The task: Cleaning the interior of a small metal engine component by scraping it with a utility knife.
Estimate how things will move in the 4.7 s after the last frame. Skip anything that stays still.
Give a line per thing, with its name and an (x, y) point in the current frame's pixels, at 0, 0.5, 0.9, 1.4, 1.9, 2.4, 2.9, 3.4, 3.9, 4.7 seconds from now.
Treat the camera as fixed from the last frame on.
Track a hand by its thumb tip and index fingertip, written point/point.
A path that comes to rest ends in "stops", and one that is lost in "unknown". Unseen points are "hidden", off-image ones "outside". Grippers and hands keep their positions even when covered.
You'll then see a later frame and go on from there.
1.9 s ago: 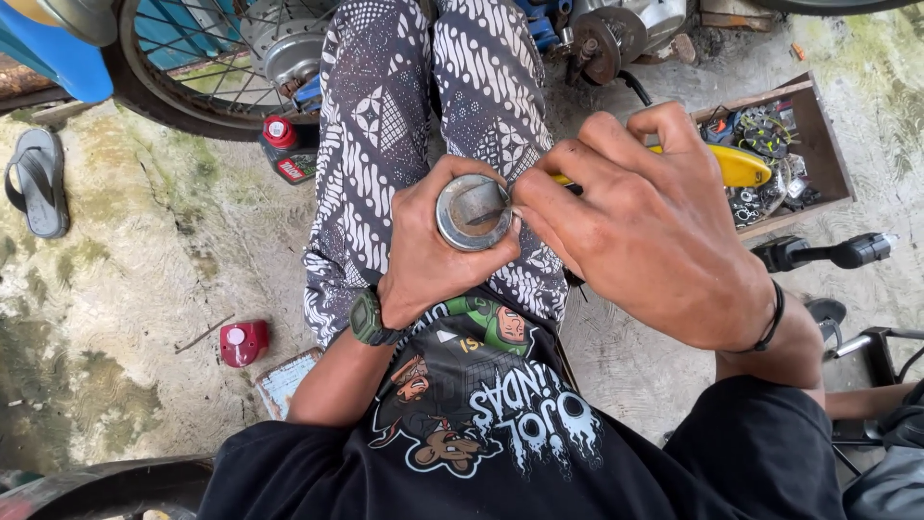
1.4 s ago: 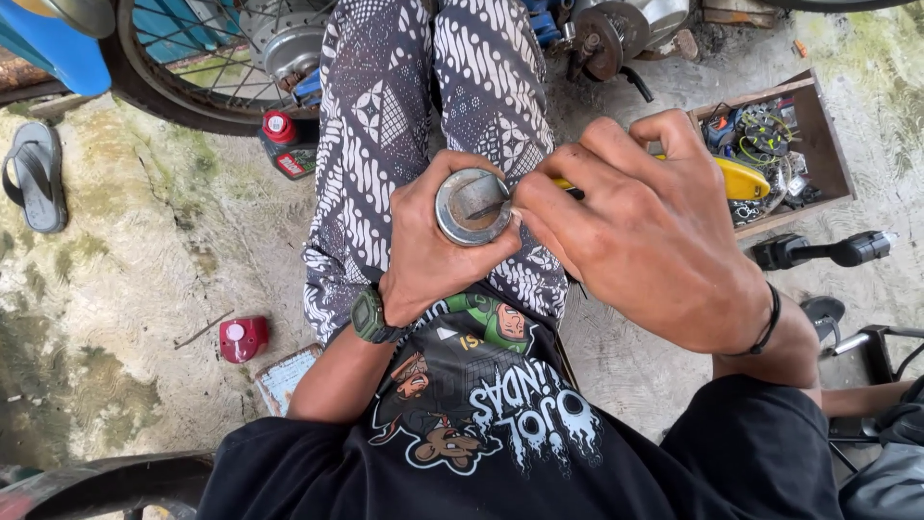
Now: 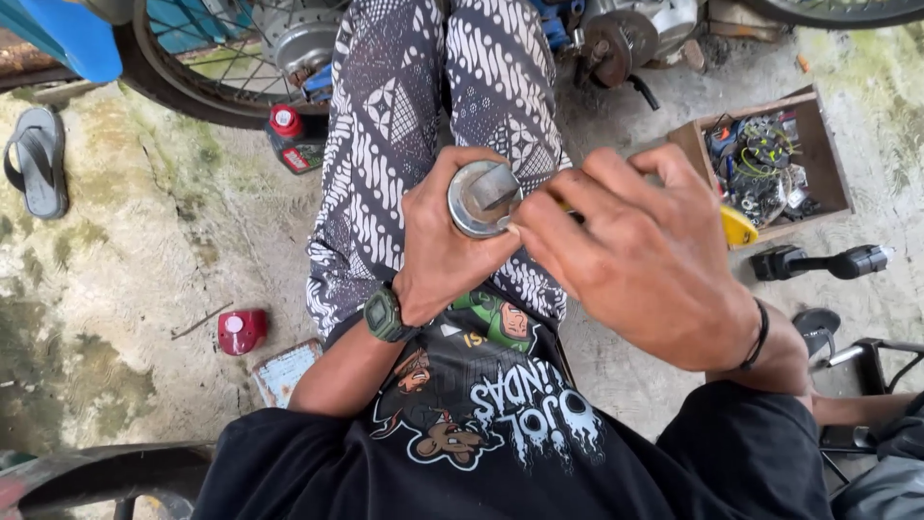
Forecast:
round metal engine component: (484, 199) (492, 213) (492, 211) (489, 201) (494, 205) (492, 208) (491, 214) stops
yellow utility knife: (731, 225) (614, 211) (689, 153) (687, 155) (688, 144) stops
left hand: (526, 217)/(499, 165) (533, 236)/(507, 175) (533, 239)/(520, 185) (530, 225)/(514, 172) (530, 229)/(517, 176) (532, 234)/(519, 178) (528, 241)/(521, 189) (526, 248)/(519, 201) stops
right hand: (527, 205)/(538, 201) (547, 220)/(553, 217) (550, 191)/(546, 188) (556, 167)/(552, 184) (553, 169)/(550, 174) (551, 185)/(559, 181) (543, 195)/(554, 184) (537, 195)/(557, 197) (541, 185)/(565, 188) (540, 202)/(563, 199)

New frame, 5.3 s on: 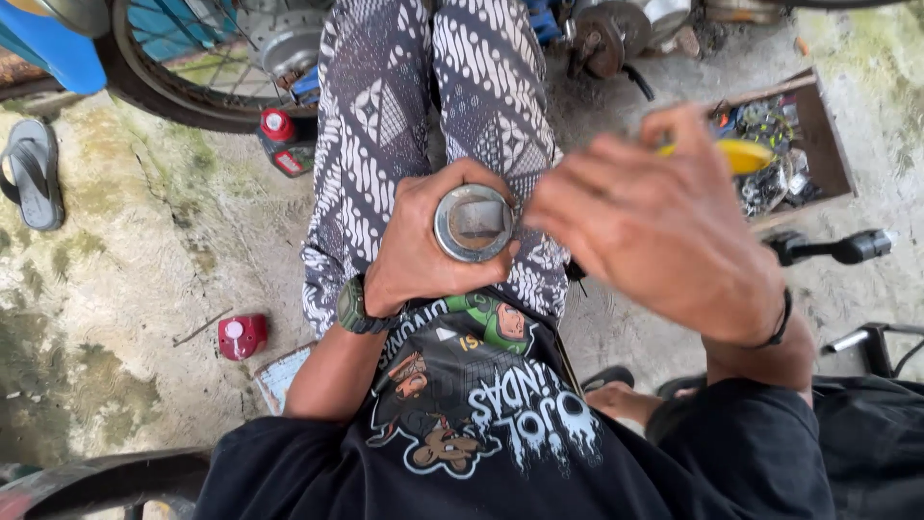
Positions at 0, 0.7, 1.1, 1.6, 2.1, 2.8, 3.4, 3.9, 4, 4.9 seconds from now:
round metal engine component: (472, 222) (437, 195) (443, 191) (467, 201) (462, 202) (471, 227) (480, 234) (485, 233) (483, 240) (483, 230)
yellow utility knife: (670, 150) (579, 201) (522, 234) (517, 259) (601, 229) (646, 287) (648, 313) (650, 327) (645, 335) (639, 342)
left hand: (513, 257)/(506, 202) (496, 199)/(443, 151) (492, 218)/(474, 164) (510, 242)/(517, 178) (512, 216)/(490, 165) (516, 243)/(502, 194) (525, 252)/(507, 199) (526, 247)/(505, 198) (526, 245)/(506, 199) (524, 231)/(497, 190)
right hand: (528, 203)/(552, 198) (567, 121)/(594, 117) (510, 195)/(528, 188) (538, 236)/(497, 235) (571, 212)/(617, 172) (571, 255)/(598, 242) (560, 265)/(584, 264) (564, 268)/(579, 277) (564, 269)/(583, 273) (566, 272)/(580, 281)

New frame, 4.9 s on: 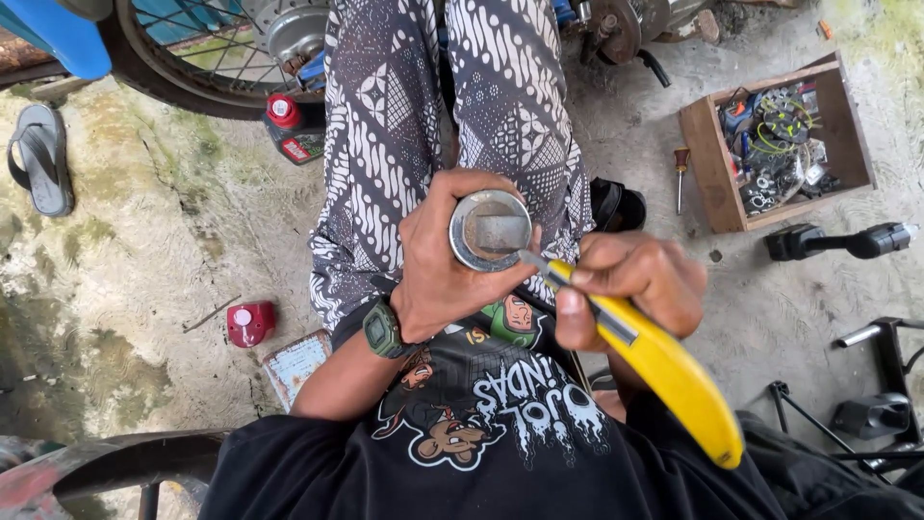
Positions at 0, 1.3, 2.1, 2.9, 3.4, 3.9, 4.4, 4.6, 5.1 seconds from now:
yellow utility knife: (650, 347) (637, 359) (638, 355) (614, 362) (657, 331) (676, 346) (631, 346) (619, 351) (638, 348)
left hand: (532, 231)/(505, 190) (541, 231)/(506, 192) (541, 224)/(506, 191) (544, 219)/(496, 180) (544, 238)/(512, 192) (533, 238)/(516, 196) (541, 253)/(511, 195) (540, 256)/(507, 191) (535, 241)/(510, 193)
right hand: (575, 274)/(590, 284) (570, 281)/(585, 291) (572, 280)/(591, 293) (552, 285)/(578, 301) (580, 261)/(604, 267) (590, 284)/(616, 283) (561, 286)/(578, 291) (560, 289)/(567, 301) (568, 278)/(591, 290)

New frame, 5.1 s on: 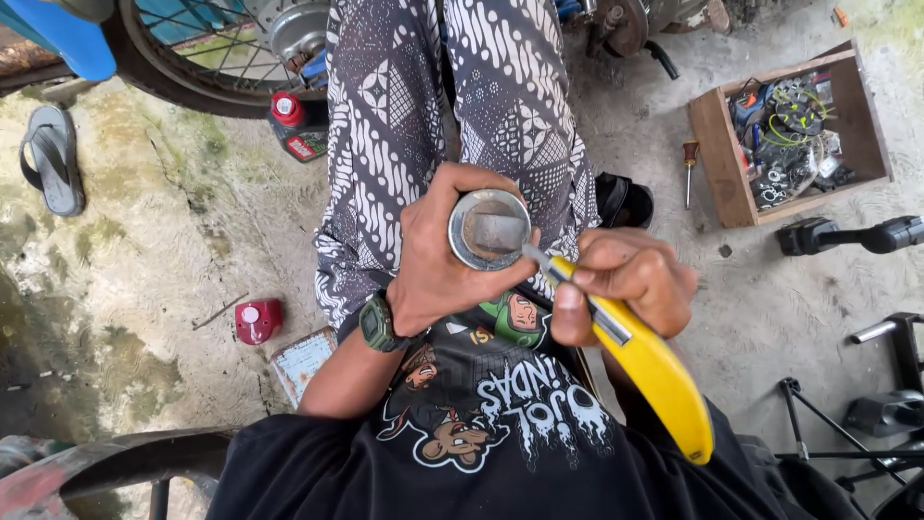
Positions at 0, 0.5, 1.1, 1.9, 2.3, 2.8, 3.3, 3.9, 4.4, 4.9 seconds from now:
round metal engine component: (488, 230) (489, 232) (491, 239) (486, 222) (490, 225) (504, 213) (481, 224) stops
yellow utility knife: (638, 347) (638, 347) (652, 341) (699, 217) (662, 259) (735, 289) (692, 238) (681, 220) (675, 236) (672, 251)
left hand: (534, 238)/(507, 190) (536, 244)/(508, 193) (536, 260)/(520, 204) (538, 231)/(502, 178) (541, 239)/(503, 180) (531, 270)/(532, 190) (527, 258)/(511, 191) (529, 249)/(513, 198) stops
right hand: (567, 275)/(590, 288) (568, 269)/(584, 281) (574, 271)/(587, 279) (678, 198)/(670, 166) (593, 247)/(613, 207) (590, 249)/(633, 225) (569, 236)/(592, 211) (551, 204)/(588, 194) (549, 207)/(591, 201) (545, 215)/(588, 209)

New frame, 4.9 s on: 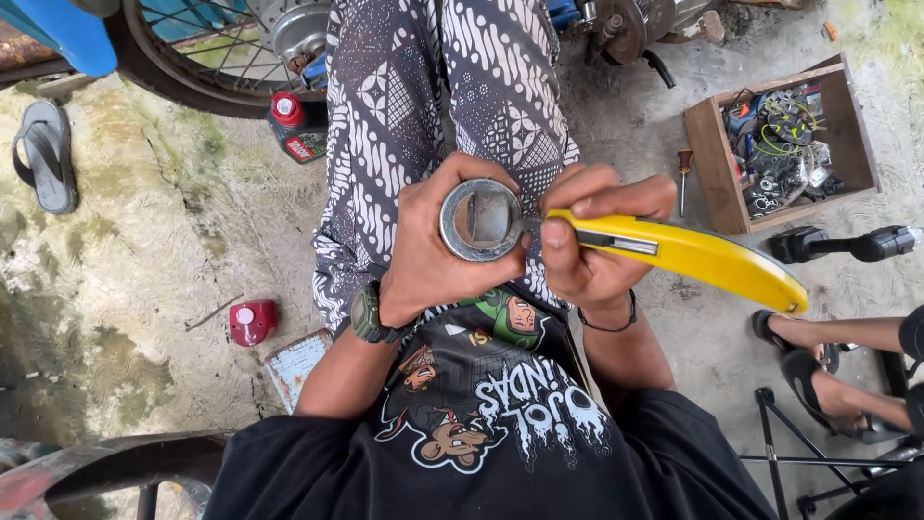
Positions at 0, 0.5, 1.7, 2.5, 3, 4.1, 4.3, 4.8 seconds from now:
yellow utility knife: (673, 251) (676, 269) (655, 304) (646, 316) (655, 315) (657, 316) (656, 316) (662, 306)
left hand: (531, 244)/(511, 192) (525, 235)/(504, 186) (531, 229)/(504, 176) (536, 224)/(500, 172) (542, 227)/(499, 174) stops
right hand: (547, 214)/(590, 208) (546, 213)/(594, 213) (547, 231)/(595, 233) (542, 239)/(584, 245) (551, 233)/(597, 240) (553, 238)/(596, 241) (555, 234)/(600, 236) (562, 228)/(606, 231)

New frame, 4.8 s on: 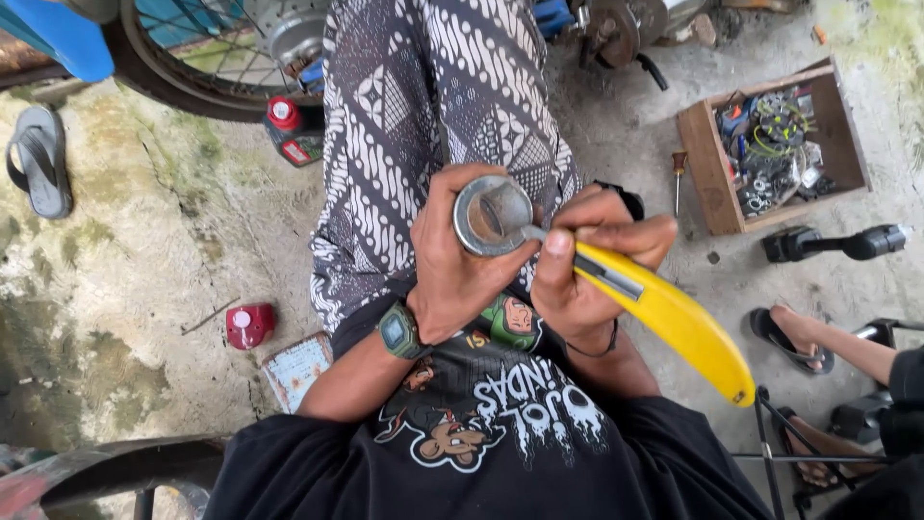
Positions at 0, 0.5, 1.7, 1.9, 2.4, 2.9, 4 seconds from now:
yellow utility knife: (655, 303) (657, 300) (654, 302) (652, 305) (662, 300) (650, 309) (679, 295)

